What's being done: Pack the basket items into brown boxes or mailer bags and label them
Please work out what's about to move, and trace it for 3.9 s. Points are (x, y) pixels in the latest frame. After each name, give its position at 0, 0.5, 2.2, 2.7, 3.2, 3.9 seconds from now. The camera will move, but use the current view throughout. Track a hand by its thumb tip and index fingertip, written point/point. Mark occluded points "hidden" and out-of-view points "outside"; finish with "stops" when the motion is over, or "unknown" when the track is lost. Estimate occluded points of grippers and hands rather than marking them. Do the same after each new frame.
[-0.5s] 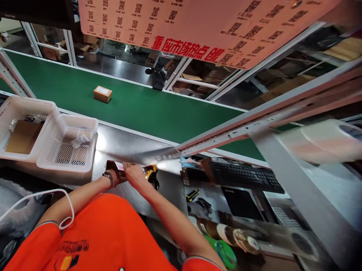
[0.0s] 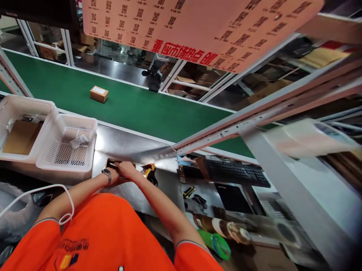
small brown cardboard box: (116, 170) (114, 170) (116, 172) (119, 176) (122, 180) (118, 180)
yellow and black tape dispenser: (149, 175) (149, 175) (149, 175) (153, 176) (134, 174) hidden
left hand: (116, 179)/(117, 179) (117, 179)/(115, 174) (112, 162)/(104, 155) unknown

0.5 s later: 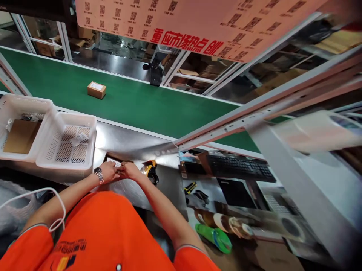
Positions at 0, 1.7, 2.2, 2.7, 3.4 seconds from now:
small brown cardboard box: (114, 167) (117, 169) (120, 173) (123, 177) (119, 177)
yellow and black tape dispenser: (149, 172) (149, 172) (154, 172) (134, 171) hidden
left hand: (118, 176)/(116, 171) (112, 159)/(105, 153) unknown

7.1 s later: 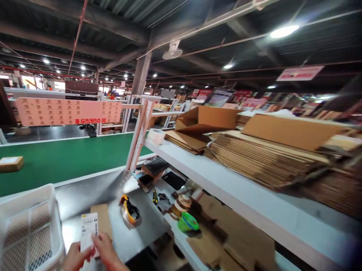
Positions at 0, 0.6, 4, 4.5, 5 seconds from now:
white shipping label: (89, 233) (134, 266) (121, 217) (108, 218) (98, 218)
left hand: (97, 244)/(91, 257) outside (100, 247)/(108, 253) (85, 246)/(88, 248) (76, 243)/(77, 246)

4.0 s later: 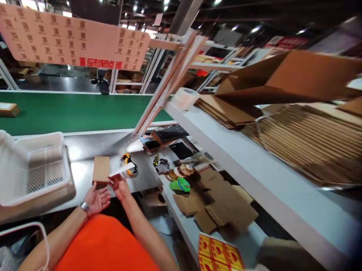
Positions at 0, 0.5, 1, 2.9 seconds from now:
white shipping label: (122, 169) (110, 167) (101, 166) (75, 104)
left hand: (101, 185)/(107, 189) (90, 182)/(92, 183) (83, 178)/(83, 181) (49, 180)/(46, 183)

